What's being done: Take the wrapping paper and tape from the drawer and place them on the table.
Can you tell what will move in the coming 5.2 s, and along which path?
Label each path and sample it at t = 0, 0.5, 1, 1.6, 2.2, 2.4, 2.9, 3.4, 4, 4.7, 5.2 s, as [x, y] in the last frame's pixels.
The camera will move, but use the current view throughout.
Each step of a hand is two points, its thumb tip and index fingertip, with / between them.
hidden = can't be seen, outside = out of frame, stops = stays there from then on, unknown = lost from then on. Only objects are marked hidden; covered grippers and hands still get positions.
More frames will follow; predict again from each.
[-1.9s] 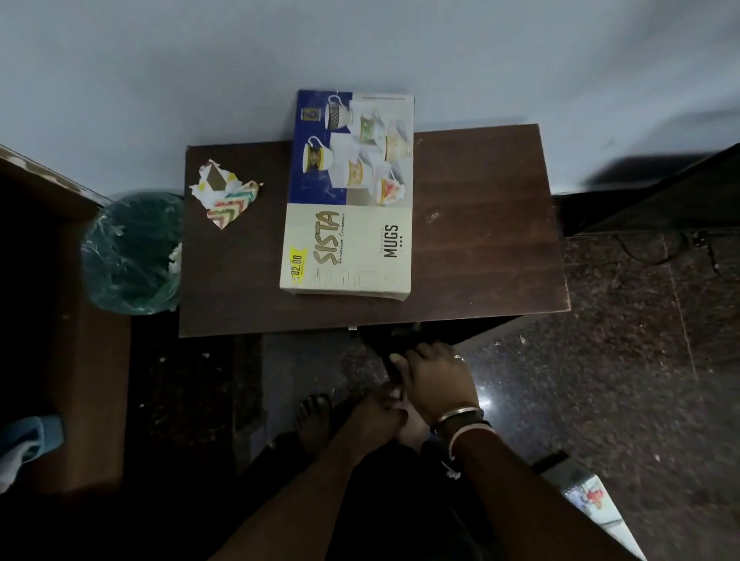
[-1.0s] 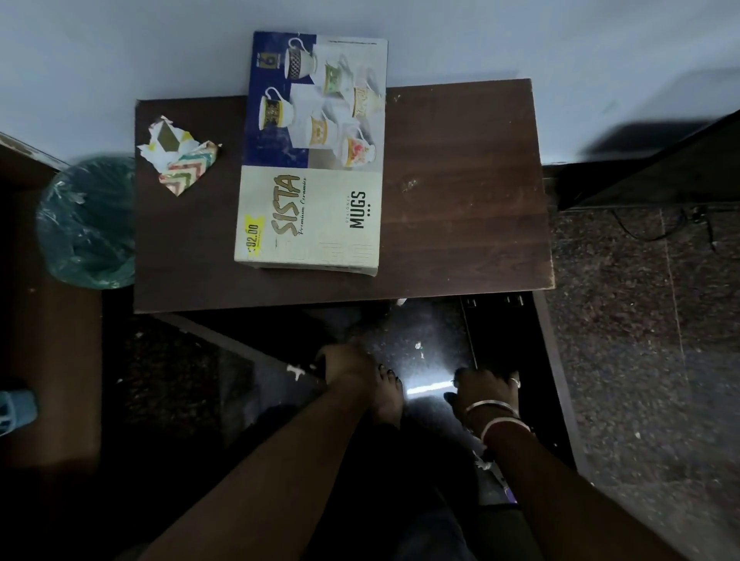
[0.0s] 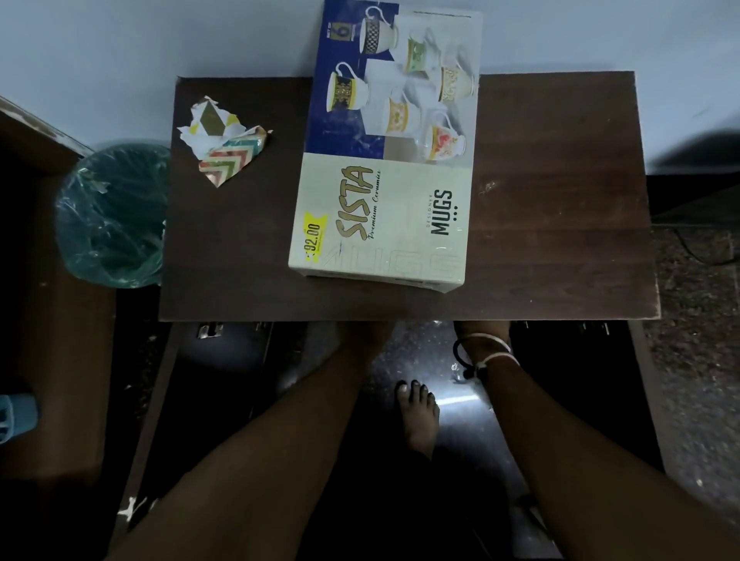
SISTA mugs cardboard box: [390, 141] [390, 141] [390, 141] [390, 141] [390, 141] [390, 141] [390, 141] [390, 141] [390, 141] [390, 141] [392, 166]
colourful triangle-patterned wrapping paper: hidden hidden [408, 349] [421, 356] [460, 455] [484, 446] [418, 156] [406, 130] [406, 130] [406, 130] [400, 141]
roll of clear tape with yellow core: hidden hidden [417, 327] [426, 336] [470, 465] [496, 459] [426, 139] [422, 118] stops
yellow-handled scissors: hidden hidden [417, 347] [428, 366] [464, 523] [492, 538] [418, 179] [415, 142] stops
small white Happy Birthday card: hidden hidden hidden [423, 331] [465, 453] [487, 445] [430, 149] [423, 128] stops
dark wooden cabinet door: [601, 393] [601, 393] [601, 393] [601, 393] [601, 393] [601, 393] [601, 393] [601, 393] [557, 382] [527, 322] [487, 333]
dark wooden cabinet door with key: [194, 405] [194, 405] [194, 405] [194, 405] [194, 405] [194, 405] [194, 405] [194, 405] [231, 391] [271, 329] [305, 356]

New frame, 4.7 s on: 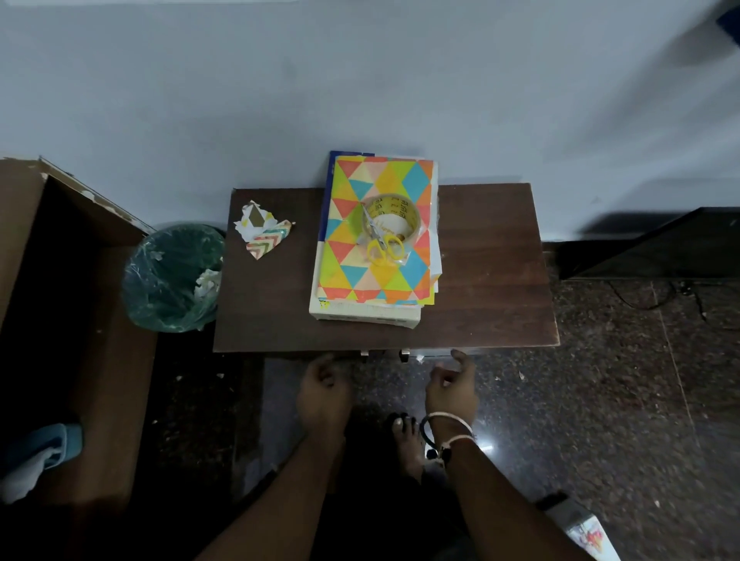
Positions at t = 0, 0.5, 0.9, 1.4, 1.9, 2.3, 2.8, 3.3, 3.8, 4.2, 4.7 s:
SISTA mugs cardboard box: [372, 241] [375, 248] [377, 287] [380, 297] stops
colourful triangle-patterned wrapping paper: [379, 231] [378, 237] [386, 275] stops
roll of clear tape with yellow core: [390, 223] [390, 226] [397, 268] [400, 268] [394, 279] [462, 273] [481, 266] [474, 288] [474, 288] [474, 288] [503, 267]
yellow-handled scissors: [382, 241] [382, 242] [391, 283] [390, 286] [382, 293] [374, 327] [374, 311] [377, 295] [368, 286] stops
small white Happy Birthday card: [391, 228] [391, 229] [397, 273] [395, 282] [392, 293] [392, 293] [392, 293] [394, 276] [439, 255] [498, 253] [557, 251]
dark wooden cabinet door: [474, 352] [452, 353] stops
dark wooden cabinet door with key: [295, 355] [317, 372] stops
left hand: [335, 370]/[329, 356] [317, 279]/[309, 261] [331, 327]/[322, 307] [391, 318]/[363, 270] [391, 312]/[372, 273] [389, 337]/[373, 262] [396, 316]/[373, 258] [365, 285]/[369, 269] [356, 280]/[360, 270] [357, 269]/[357, 231] [497, 266]/[488, 254]
right hand: [440, 360]/[455, 354] [421, 269]/[437, 253] [417, 316]/[428, 310] [400, 299]/[407, 267] [401, 306]/[401, 290] [464, 278]/[472, 275] [477, 251]/[494, 235] [392, 271]/[408, 235] [478, 234]/[473, 232] [533, 254]/[544, 244] [575, 265]/[587, 262]

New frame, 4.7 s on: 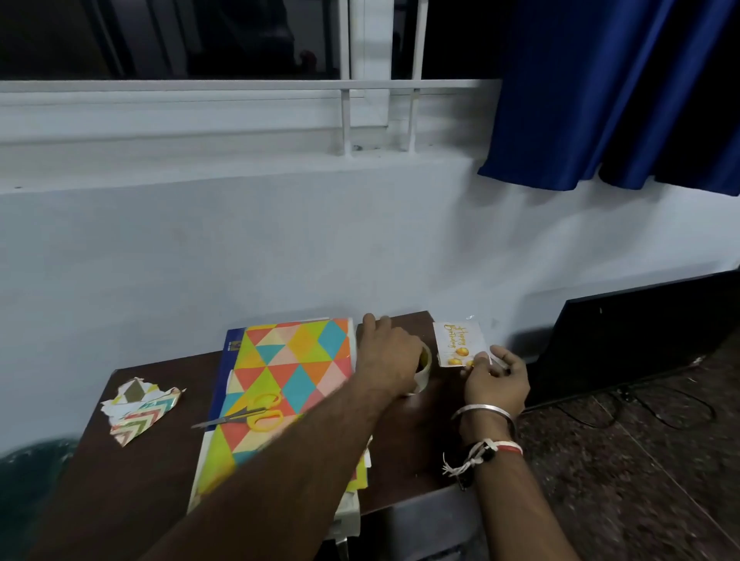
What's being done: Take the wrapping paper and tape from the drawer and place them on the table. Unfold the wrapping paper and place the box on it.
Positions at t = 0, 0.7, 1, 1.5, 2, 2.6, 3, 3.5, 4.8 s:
SISTA mugs cardboard box: [277, 434] [277, 434] [277, 434] [277, 434] [277, 434] [277, 434] [277, 434] [299, 444] [263, 477]
colourful triangle-patterned wrapping paper: [289, 403] [289, 403] [289, 403] [289, 403] [289, 403] [289, 403] [289, 403] [310, 409] [281, 406]
roll of clear tape with yellow core: [414, 367] [399, 317] [416, 321] [401, 332] stops
yellow-handled scissors: [247, 414] [247, 414] [247, 414] [245, 417] [242, 421] [398, 322] [404, 325] [397, 324] [397, 324]
small white Happy Birthday card: [461, 344] [409, 345] [423, 349] [402, 349] stops
left hand: [413, 374]/[399, 363] [392, 321]/[391, 329] [402, 325]/[405, 330] [309, 335]/[295, 328] [248, 451]/[199, 383] [251, 444]/[205, 389] [252, 446]/[212, 391] [228, 412]/[222, 395] outside/[289, 412]
right hand: [485, 354]/[493, 347] [424, 338]/[436, 344] [455, 342]/[453, 347] [382, 357]/[388, 372] [257, 446]/[239, 381] [402, 335]/[406, 323] [416, 345]/[418, 323] [333, 378]/[349, 369] [349, 367]/[326, 344]

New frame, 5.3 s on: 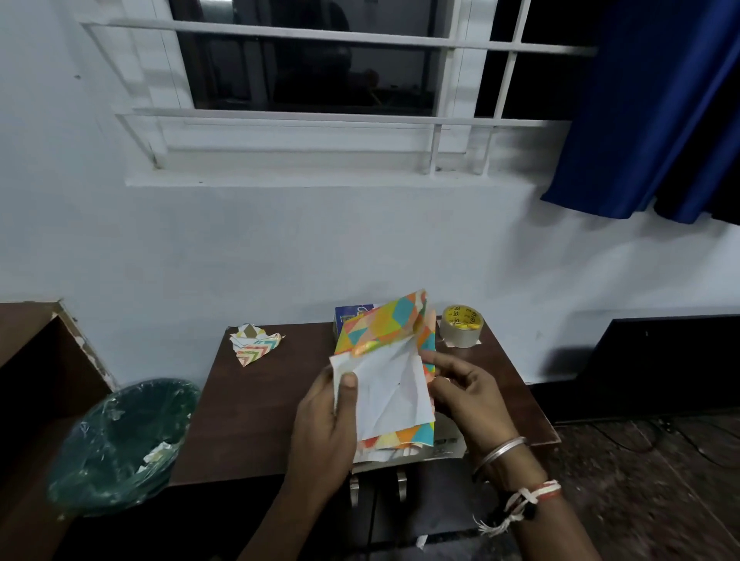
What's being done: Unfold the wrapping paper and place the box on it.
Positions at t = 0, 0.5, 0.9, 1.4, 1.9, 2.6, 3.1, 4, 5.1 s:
SISTA mugs cardboard box: [395, 387] [395, 387] [395, 387] [395, 387] [395, 387] hidden hidden hidden [416, 413]
colourful triangle-patterned wrapping paper: [387, 370] [348, 370] [350, 374] [341, 386] [361, 369] [371, 362] [389, 374] [486, 370] [475, 372]
left hand: [342, 365]/[362, 368] [246, 334]/[279, 333] [237, 375]/[275, 369] [289, 353]/[301, 350] [329, 404]/[303, 369] [347, 457]/[322, 417] [418, 524]/[392, 447] [334, 444]/[336, 425] [334, 380]/[376, 378]
right hand: [425, 382]/[418, 358] [397, 403]/[390, 369] [371, 479]/[357, 388] [415, 348]/[396, 327] [430, 284]/[418, 281] [430, 281]/[409, 268] [326, 504]/[333, 422] [719, 360]/[676, 371] [423, 400]/[427, 434]

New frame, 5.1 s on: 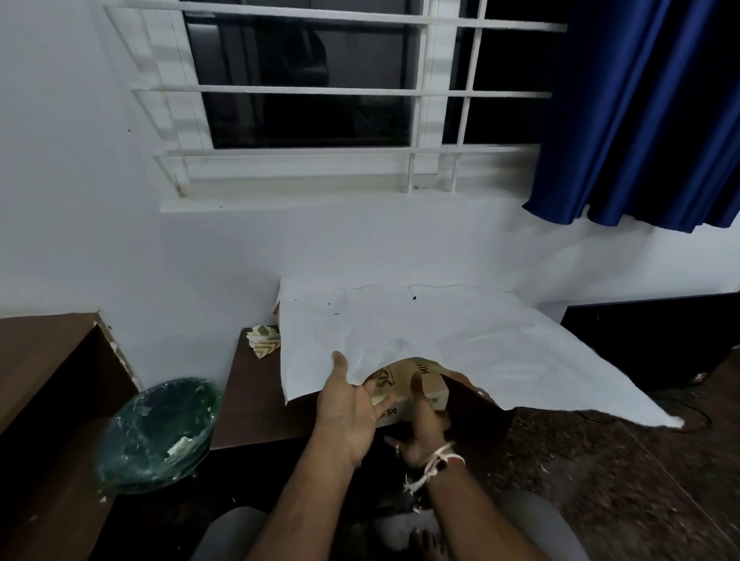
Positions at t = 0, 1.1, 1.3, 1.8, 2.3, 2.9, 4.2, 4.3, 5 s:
SISTA mugs cardboard box: [405, 382] [481, 527] [509, 541] [578, 404] [426, 354] [413, 368] [386, 375] [389, 375] [395, 374]
colourful triangle-patterned wrapping paper: [445, 341] [450, 372] [435, 371] [400, 385] [451, 390] [440, 393] [440, 380] [445, 381] [449, 386]
left hand: [341, 351]/[372, 349] [367, 417]/[364, 415] [370, 422]/[369, 425] [366, 439]/[361, 434] [376, 448]/[352, 430] [301, 361]/[308, 371] [347, 340]/[364, 342] [363, 346]/[373, 340] [390, 368]/[383, 347]
right hand: [408, 367]/[414, 399] [546, 509]/[601, 501] [612, 538]/[659, 506] outside/[728, 477] [457, 387]/[472, 393] [440, 392]/[459, 402] [418, 396]/[418, 399] [418, 397]/[418, 400] [416, 397]/[415, 393]

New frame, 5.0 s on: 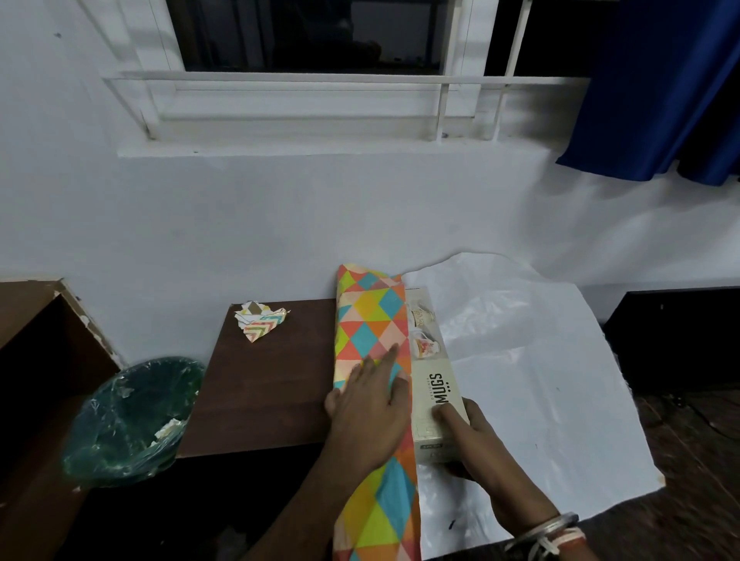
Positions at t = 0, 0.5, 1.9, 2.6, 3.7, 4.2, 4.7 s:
SISTA mugs cardboard box: [410, 372] [378, 364] [392, 367] stops
colourful triangle-patterned wrapping paper: [486, 399] [461, 403] [474, 407] stops
left hand: [405, 369]/[396, 340] [370, 382]/[350, 349] [396, 401]/[379, 362] outside/[296, 439] [364, 423]/[346, 363] [393, 408]/[363, 381] [403, 370]/[374, 356]
right hand: [438, 409]/[436, 400] [415, 399]/[413, 385] [408, 400]/[411, 369] [386, 409]/[393, 367] [384, 405]/[411, 354] [395, 401]/[420, 359] [551, 352]/[600, 350]

